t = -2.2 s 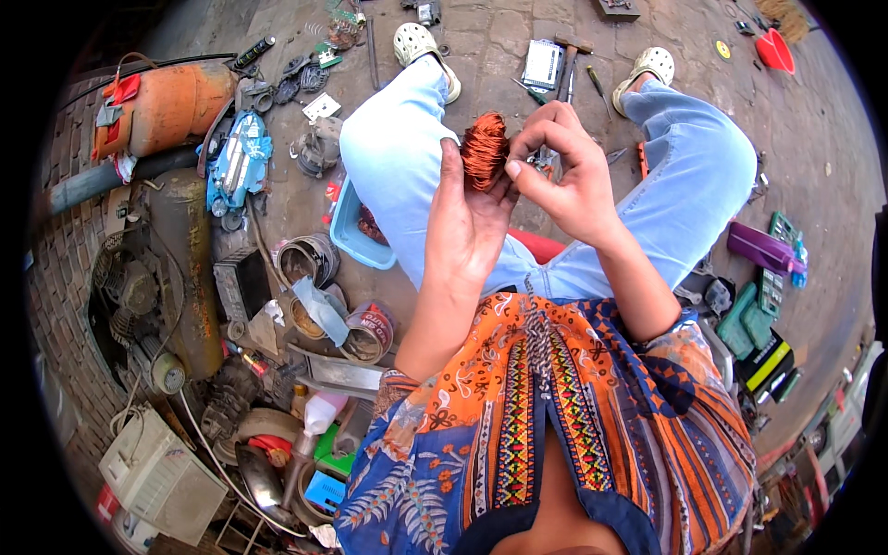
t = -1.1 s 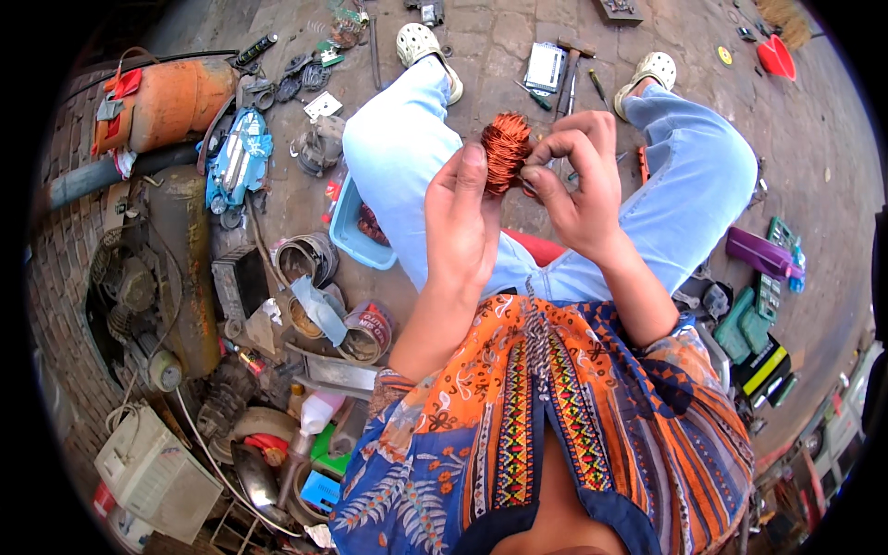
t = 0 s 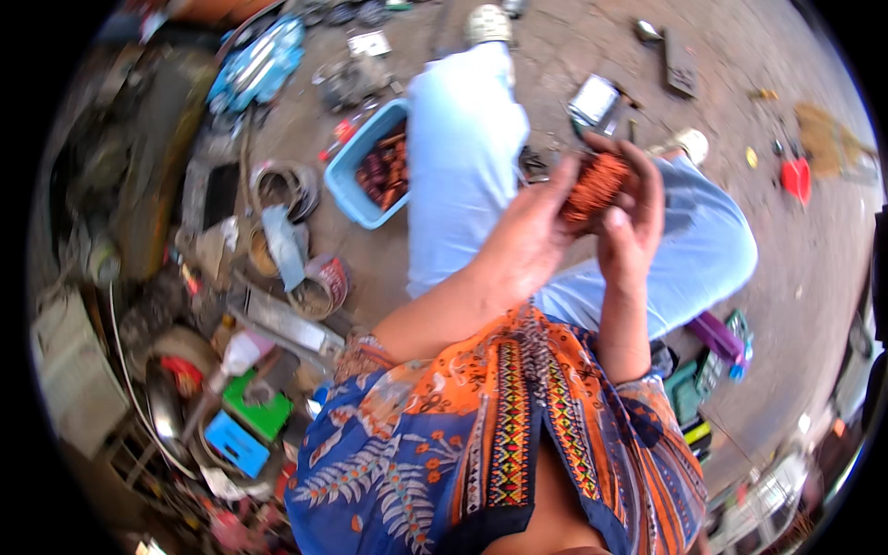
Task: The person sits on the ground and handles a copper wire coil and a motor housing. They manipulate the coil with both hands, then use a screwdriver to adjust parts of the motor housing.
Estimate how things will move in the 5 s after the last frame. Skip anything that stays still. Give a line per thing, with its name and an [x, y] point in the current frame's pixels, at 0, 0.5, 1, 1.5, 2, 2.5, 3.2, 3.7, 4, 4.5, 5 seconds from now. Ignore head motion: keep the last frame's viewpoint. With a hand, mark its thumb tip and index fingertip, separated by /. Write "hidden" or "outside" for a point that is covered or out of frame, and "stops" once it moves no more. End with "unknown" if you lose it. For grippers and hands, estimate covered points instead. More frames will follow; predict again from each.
copper wire coil: [595, 187] [607, 232] [638, 221] [600, 190] [436, 140] outside [544, 86] [561, 100] stops
grey metal motor housing: [533, 165] [533, 165] [533, 165] [533, 165] [533, 165] [533, 165] [525, 205] [530, 182] [563, 133] [587, 62] [608, 71]
long screwdriver with dark handle: [635, 143] [635, 143] [635, 143] [635, 143] [635, 143] [635, 143] [635, 143] [635, 143] [635, 143] [635, 143] [614, 160]
left hand: [558, 158]/[605, 168] [589, 211]/[622, 211] [610, 223]/[635, 224] [557, 155]/[616, 181] [426, 144]/[429, 130] [526, 6]/outside [530, 97]/[526, 75] [508, 162]/[489, 162] [540, 143]/[548, 159] [588, 94]/[586, 91] [601, 113]/[595, 112]
right hand: [614, 208]/[620, 145] [627, 248]/[650, 187] [640, 242]/[653, 188] [679, 226]/[632, 146] [655, 188]/[639, 173] [636, 146]/[624, 141] [542, 229]/[546, 234] [525, 199]/[542, 205] [556, 159]/[552, 174] [567, 158]/[562, 159] [585, 179]/[597, 189]

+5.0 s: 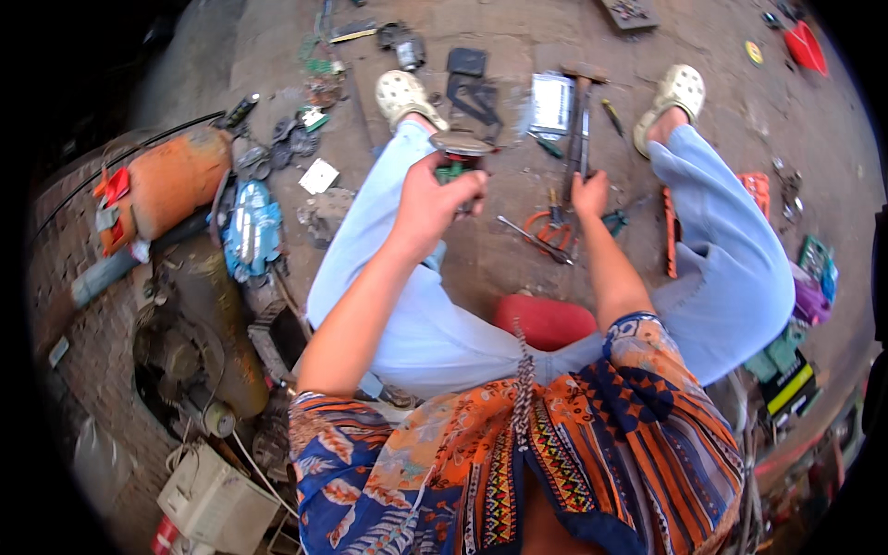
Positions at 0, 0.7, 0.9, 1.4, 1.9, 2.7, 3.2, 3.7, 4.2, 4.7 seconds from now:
grey metal motor housing: [469, 118] [533, 145] [557, 154] [556, 111] [515, 61] [307, 66] [304, 64] [302, 64] [324, 65] [330, 65]
long screwdriver with dark handle: [584, 147] hidden hidden hidden outside [549, 29] [478, 114] [474, 121] [481, 123] [480, 108]
left hand: [481, 180]/[481, 175] [506, 218]/[493, 165] [484, 195]/[474, 161] [508, 163]/[498, 132] [533, 167]/[548, 140] [357, 108]/[341, 102] [340, 101]/[326, 99] [341, 102]/[327, 100] [353, 106]/[307, 85] [368, 106]/[357, 100]
right hand: [575, 175]/[593, 176] [580, 169]/[598, 172] [580, 157]/[591, 159] [604, 101]/[590, 91] outside [606, 114]/[601, 102] [551, 178]/[546, 141] [546, 181]/[542, 147] [566, 135]/[521, 155] [539, 156]/[544, 103]

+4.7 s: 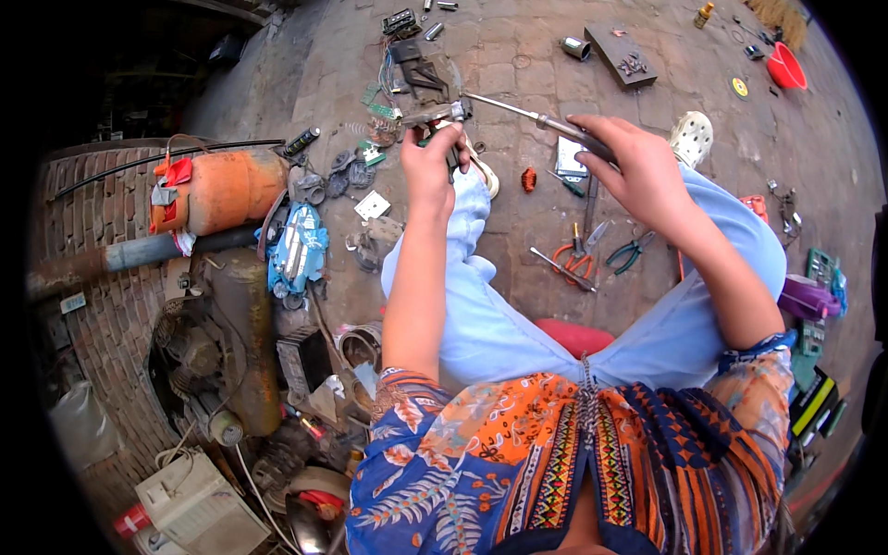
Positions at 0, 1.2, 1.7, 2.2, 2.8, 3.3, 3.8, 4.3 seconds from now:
grey metal motor housing: [430, 92] [419, 97] [427, 98] [421, 102] [408, 96] [396, 86] [383, 90] [409, 90]
long screwdriver with dark handle: [547, 122] [552, 123] [550, 139] [541, 142] [535, 140] [552, 93] [544, 111] [547, 112]
left hand: [460, 124]/[449, 120] [378, 128]/[437, 118] [416, 140]/[436, 129] [401, 139]/[432, 125] [376, 123]/[426, 119] [345, 137]/[428, 106] [339, 142]/[416, 110] [382, 135]/[428, 113]
right hand: [583, 160]/[584, 126] [605, 123]/[575, 156] [593, 138]/[567, 177] [575, 154]/[583, 192] [560, 150]/[569, 160] [589, 118]/[575, 121] [587, 138]/[580, 121] [589, 141]/[588, 112]

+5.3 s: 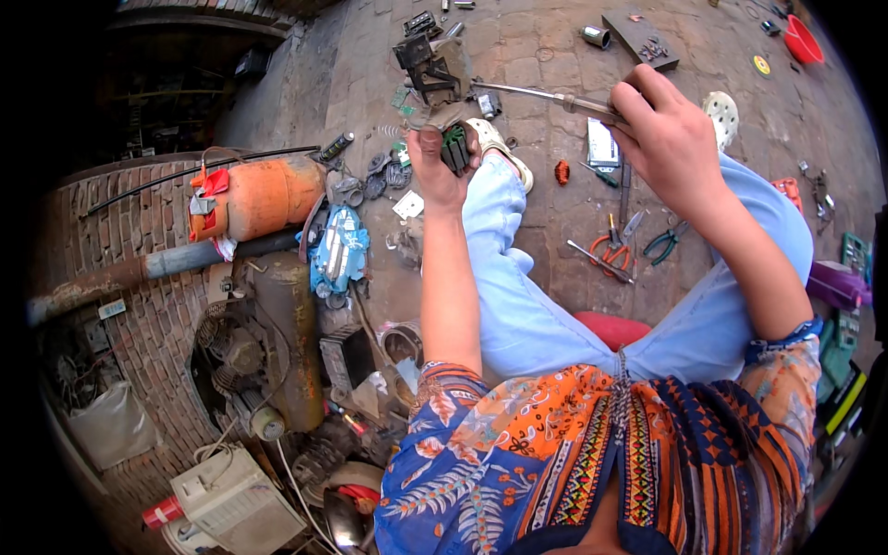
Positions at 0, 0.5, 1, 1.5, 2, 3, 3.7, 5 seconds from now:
grey metal motor housing: [437, 87] [444, 84] [459, 85] [467, 85] [468, 79] [561, 103] [557, 94] [480, 86]
long screwdriver with dark handle: [569, 101] [580, 101] [588, 100] [592, 103] [607, 90] [622, 93] [619, 87] [636, 138]
left hand: [417, 136]/[456, 110] [428, 131]/[462, 109] [446, 127]/[471, 109] [456, 127]/[473, 105] [452, 121]/[486, 108] [567, 188]/[519, 90] [570, 176]/[523, 83] [430, 118]/[504, 105]
right hand: [608, 123]/[624, 101] [613, 121]/[634, 98] [615, 119]/[634, 95] [620, 116]/[631, 98] [637, 91]/[639, 77] [585, 96]/[592, 112] [590, 95]/[590, 105] [623, 135]/[622, 134]

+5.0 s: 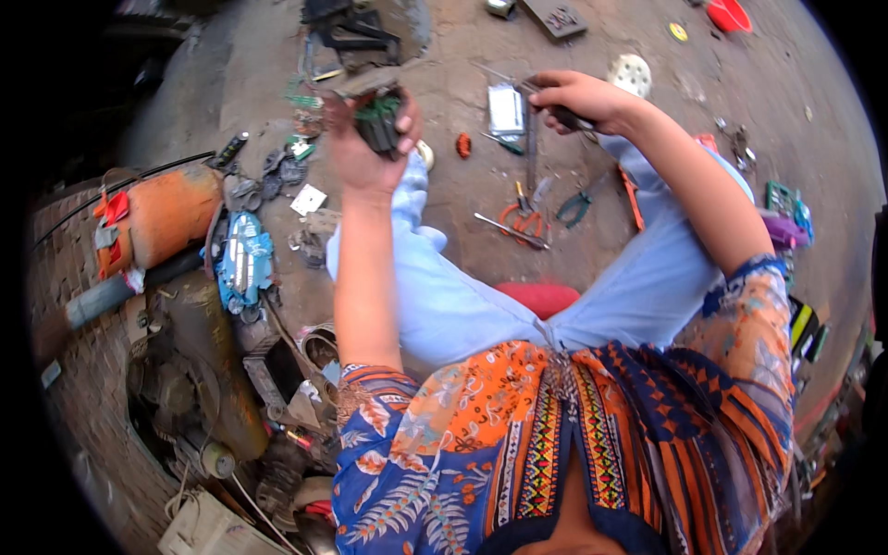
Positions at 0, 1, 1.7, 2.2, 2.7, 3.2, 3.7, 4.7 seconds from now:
grey metal motor housing: [368, 55] [354, 61] [357, 60] [352, 73] [349, 65] [361, 67] [367, 70] [373, 75]
long screwdriver with dark handle: [544, 101] [483, 71] [483, 74] [483, 103] [485, 89] [497, 92] [502, 101] [490, 130]
left hand: [312, 99]/[396, 75] [318, 98]/[374, 93] [330, 95]/[373, 98] [373, 102]/[354, 86] [380, 90]/[341, 73] [380, 97]/[362, 76] [386, 104]/[359, 74] [383, 114]/[373, 87]
right hand: [530, 98]/[528, 99] [536, 87]/[515, 73] [536, 87]/[516, 80] [523, 133]/[521, 106] [515, 108]/[529, 100] [534, 122]/[534, 107] [536, 94]/[514, 114] [502, 142]/[525, 174]

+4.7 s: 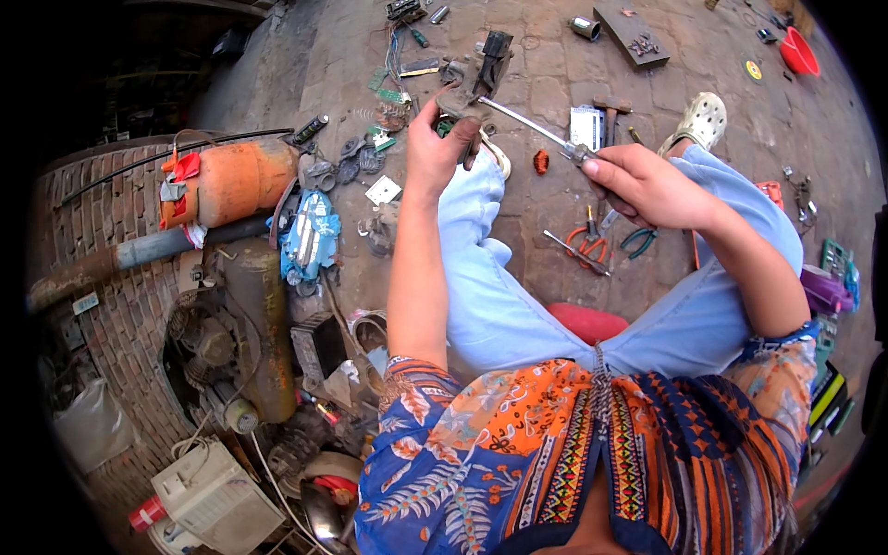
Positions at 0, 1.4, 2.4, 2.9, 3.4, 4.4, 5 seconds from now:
grey metal motor housing: [469, 80] [472, 69] [479, 69] [481, 68] [496, 63] [523, 61] [518, 62]
long screwdriver with dark handle: [576, 151] [581, 111] [590, 96] [590, 91] [601, 89] [595, 116] [597, 97]
left hand: [477, 120]/[467, 92] [490, 90]/[480, 96] [501, 90]/[488, 96] [504, 89]/[493, 96] [524, 95]/[490, 74] [559, 103]/[504, 63] [557, 103]/[501, 60]
right hand: [586, 165]/[603, 198] [591, 133]/[608, 116] [591, 115]/[609, 93] [608, 96]/[608, 79] [556, 85]/[554, 101] [552, 80]/[565, 92] [551, 83]/[554, 88]

